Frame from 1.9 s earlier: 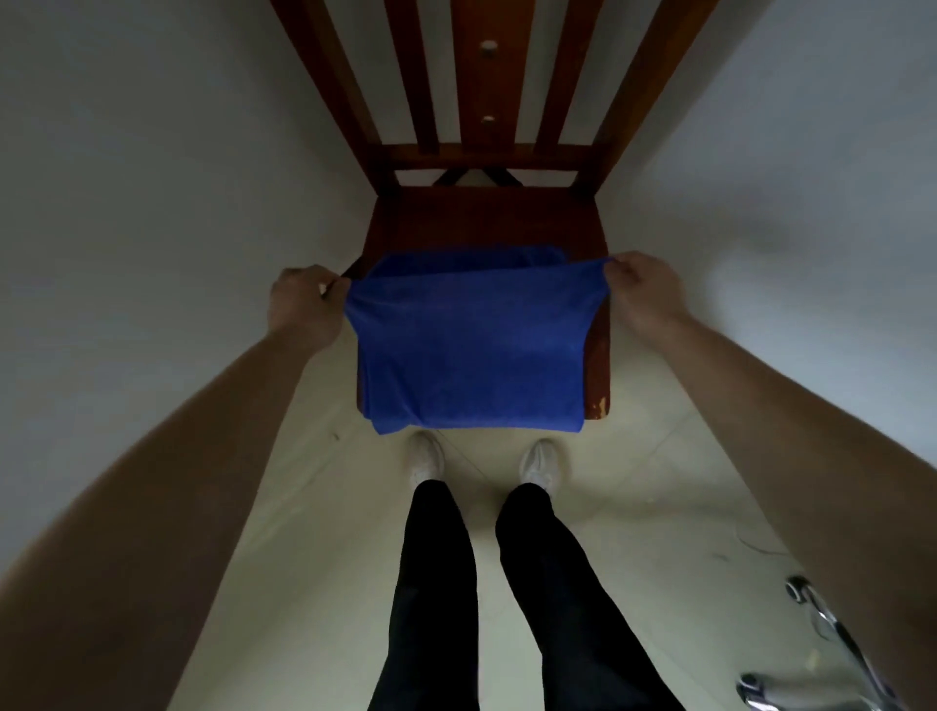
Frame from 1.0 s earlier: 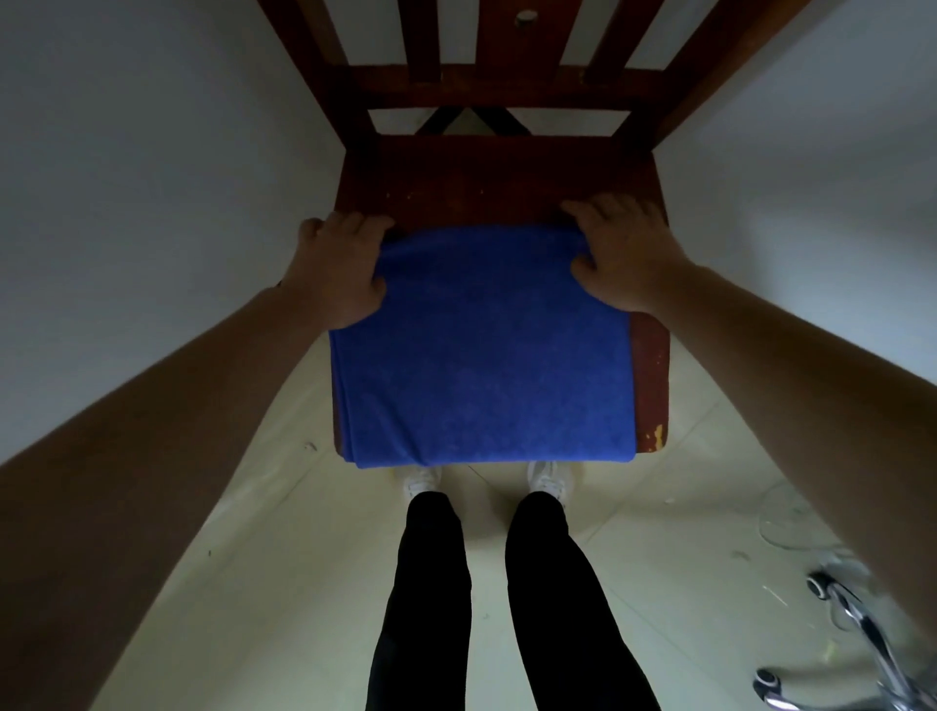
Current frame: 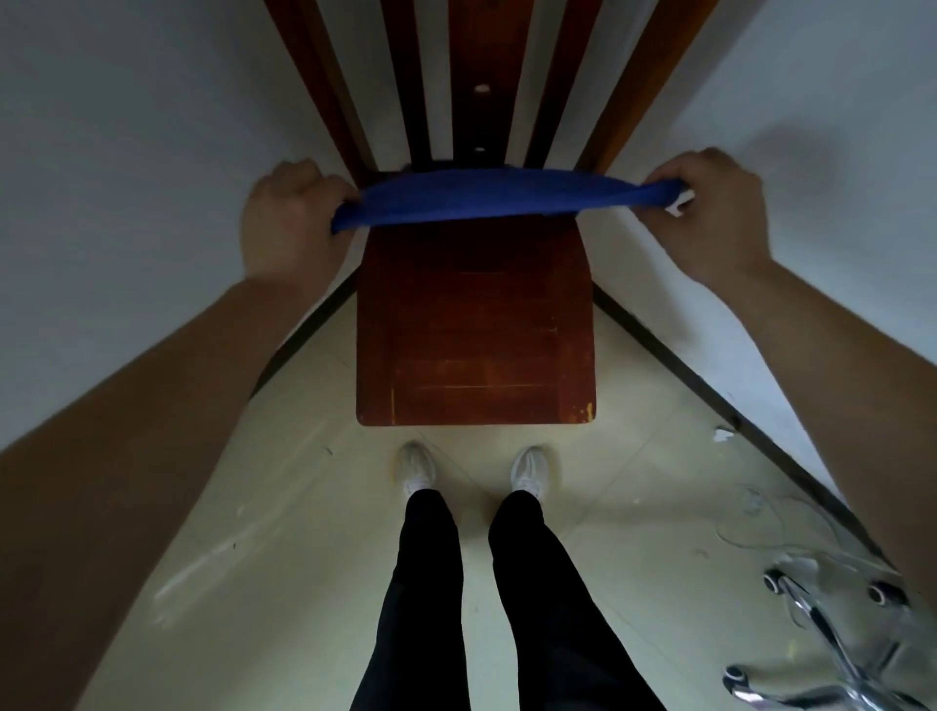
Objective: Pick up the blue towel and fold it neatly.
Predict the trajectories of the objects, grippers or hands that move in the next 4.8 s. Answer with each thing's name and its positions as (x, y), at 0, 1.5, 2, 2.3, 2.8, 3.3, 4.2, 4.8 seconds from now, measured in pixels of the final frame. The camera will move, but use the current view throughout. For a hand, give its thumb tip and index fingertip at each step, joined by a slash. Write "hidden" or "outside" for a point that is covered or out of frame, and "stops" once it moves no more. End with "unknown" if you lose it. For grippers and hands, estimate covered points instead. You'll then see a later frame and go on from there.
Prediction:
blue towel: (495, 194) (470, 333) (468, 297) (468, 296) (472, 341) (470, 361) (479, 355) (493, 346)
left hand: (342, 210)/(342, 202) (394, 276)/(395, 230) (388, 236)/(375, 244) (395, 242)/(386, 223) (367, 381)/(372, 368) (379, 418)/(373, 405) (485, 407)/(476, 307) (501, 377)/(468, 304)
right hand: (638, 205)/(646, 193) (526, 263)/(524, 227) (548, 230)/(555, 211) (553, 237)/(560, 218) (577, 370)/(569, 355) (565, 414)/(556, 395) (560, 338)/(566, 326) (569, 329)/(573, 316)

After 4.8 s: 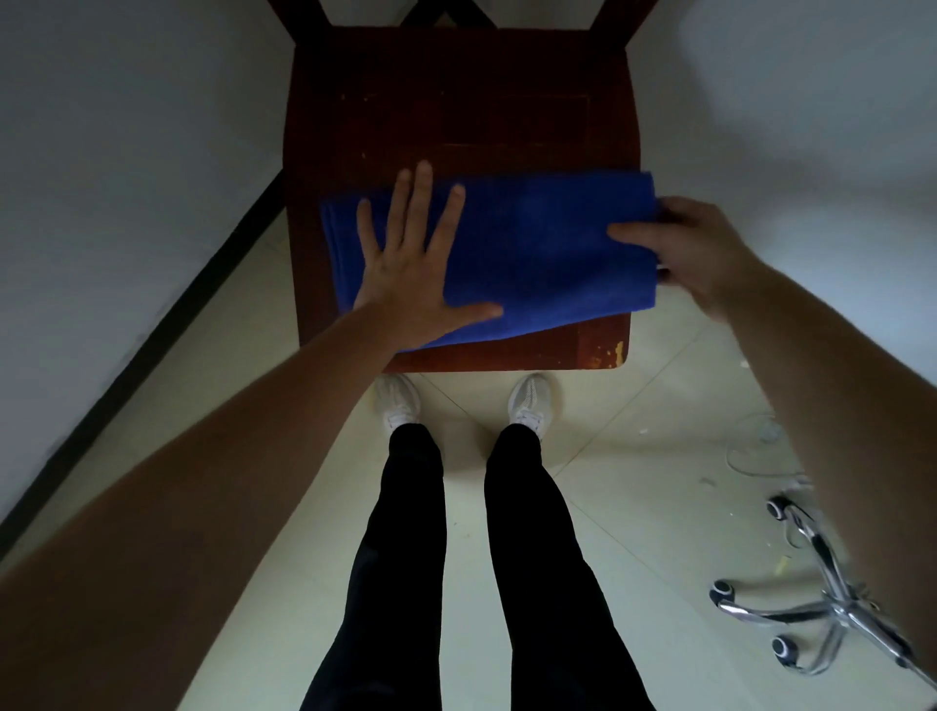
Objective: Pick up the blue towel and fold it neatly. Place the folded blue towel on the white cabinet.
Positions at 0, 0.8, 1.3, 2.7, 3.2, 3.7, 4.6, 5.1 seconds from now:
blue towel: (490, 257) (408, 268) (423, 269) outside hidden hidden outside outside
left hand: (500, 305)/(452, 188) (282, 258)/(275, 241) (416, 340)/(389, 224) outside unknown
right hand: (610, 231)/(616, 209) (446, 275)/(428, 245) (464, 318)/(483, 222) outside unknown

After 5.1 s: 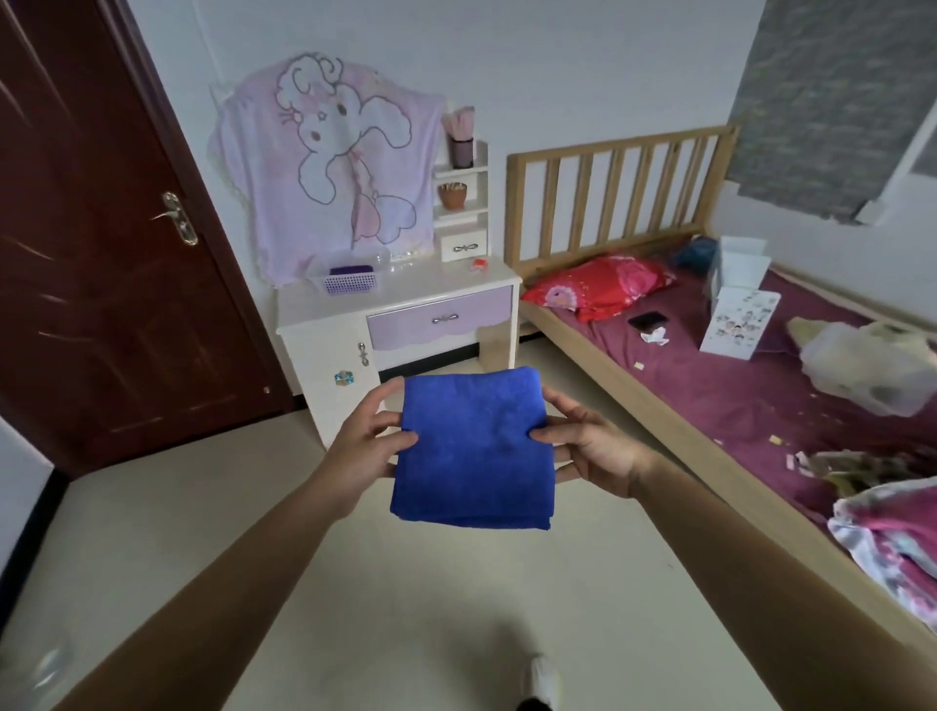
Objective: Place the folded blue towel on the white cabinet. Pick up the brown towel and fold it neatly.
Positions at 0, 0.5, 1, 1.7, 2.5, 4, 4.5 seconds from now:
blue towel: (473, 449) (445, 287) (395, 234) (351, 238) (345, 265) hidden hidden
left hand: (414, 431)/(407, 378) (412, 279)/(407, 252) (369, 229)/(365, 213) (331, 231)/(331, 221) (330, 267)/(334, 257) (479, 220)/(500, 199) (687, 360)/(750, 355)
right hand: (535, 441)/(521, 390) (480, 284)/(472, 257) (420, 229)/(415, 212) (371, 235)/(371, 232) (361, 264)/(359, 251) (492, 254)/(533, 238) (687, 431)/(776, 450)

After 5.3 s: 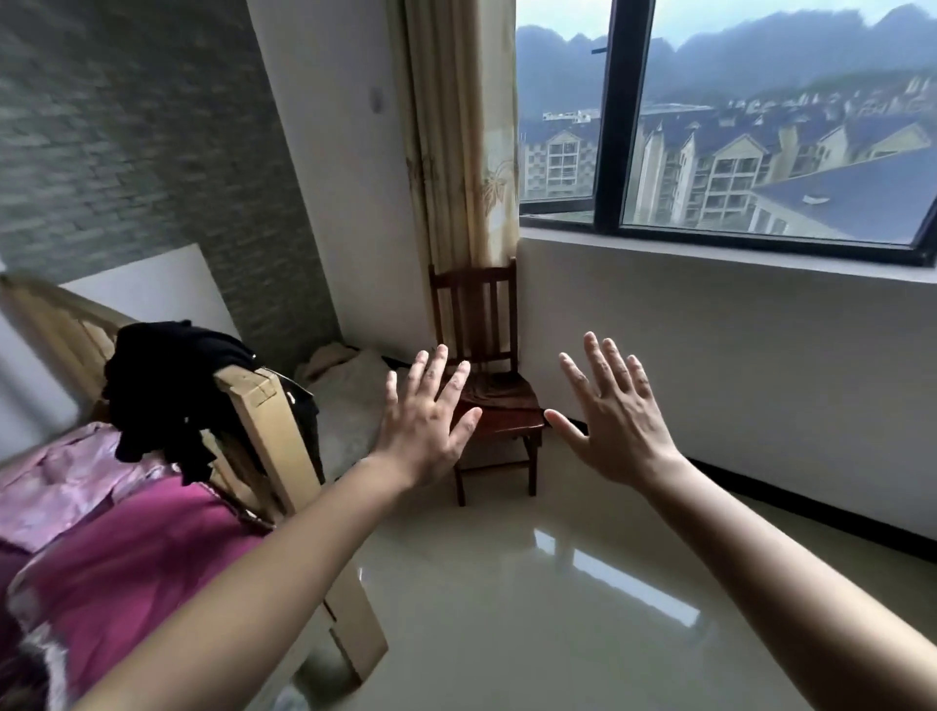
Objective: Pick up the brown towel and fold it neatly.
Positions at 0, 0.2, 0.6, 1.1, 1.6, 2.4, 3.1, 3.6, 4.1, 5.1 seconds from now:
brown towel: (496, 388) (496, 388) (496, 388) (496, 388) (496, 388) (486, 383) (496, 389) (498, 393) (486, 399) (474, 341)
left hand: (476, 408)/(462, 361) (468, 354)/(453, 323) (443, 305)/(433, 292) (469, 291)/(461, 280) (496, 305)/(489, 306) (507, 389)/(507, 383) (493, 389)/(489, 390) (506, 386)/(506, 389) (487, 396)/(489, 391) (457, 334)/(459, 330)
right hand: (552, 412)/(568, 359) (535, 356)/(548, 320) (499, 304)/(510, 283) (521, 288)/(527, 272) (541, 312)/(545, 306) (537, 403)/(534, 415) (532, 391)/(534, 395) (525, 395)/(528, 401) (516, 398)/(517, 396) (501, 352)/(506, 349)

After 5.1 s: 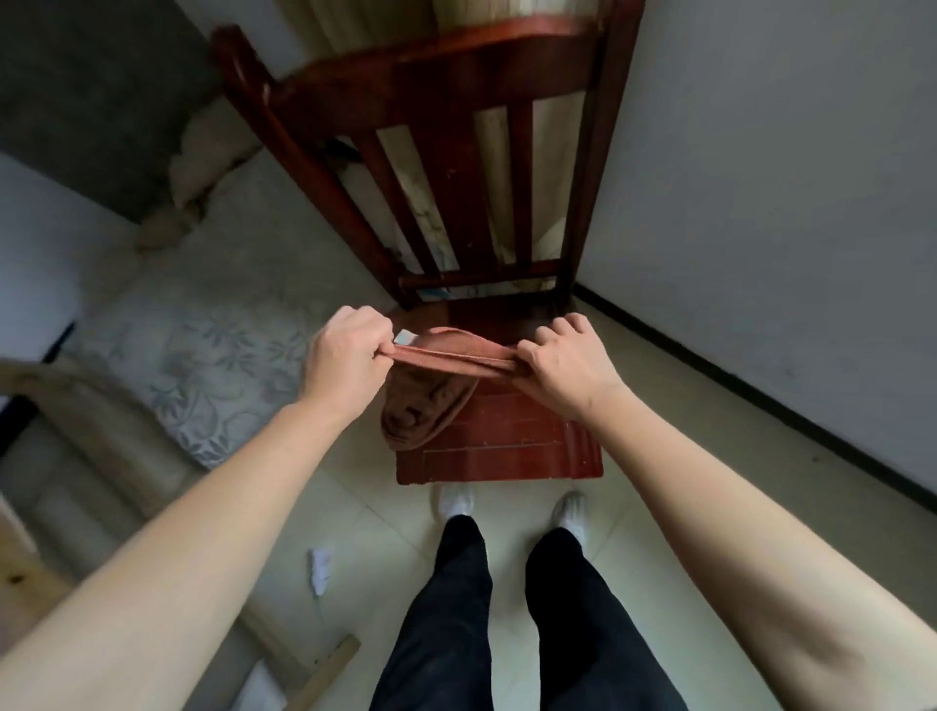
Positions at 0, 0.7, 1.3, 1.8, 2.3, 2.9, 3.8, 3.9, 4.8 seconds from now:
brown towel: (436, 378) (351, 447) outside (334, 564) (238, 396) (363, 643) (464, 478) (470, 451) (486, 396)
left hand: (381, 353)/(383, 356) (96, 365)/outside outside outside unknown
right hand: (521, 385)/(538, 371) (594, 337)/(573, 303) (769, 542)/(826, 475) (810, 229)/(791, 201) unknown

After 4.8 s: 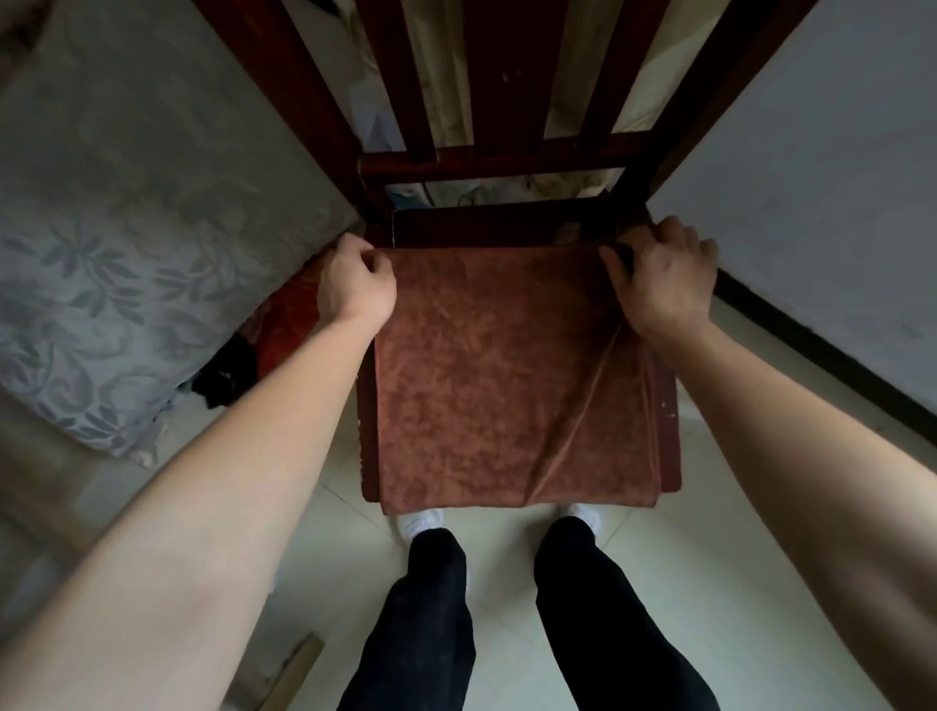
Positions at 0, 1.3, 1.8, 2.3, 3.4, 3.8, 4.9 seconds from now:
brown towel: (512, 377) (517, 374) (521, 402) (523, 345) (524, 324) (521, 326) (473, 336)
left hand: (374, 253)/(367, 250) (417, 491)/(373, 494) (403, 526)/(398, 535) (368, 357)/(370, 353) (490, 335)/(466, 271) (545, 386)/(532, 283) (342, 305)/(372, 320)
right hand: (614, 247)/(635, 242) (643, 489)/(672, 492) (653, 511)/(658, 546) (688, 346)/(687, 348) (581, 316)/(625, 265) (630, 340)/(671, 328) (404, 398)/(417, 358)

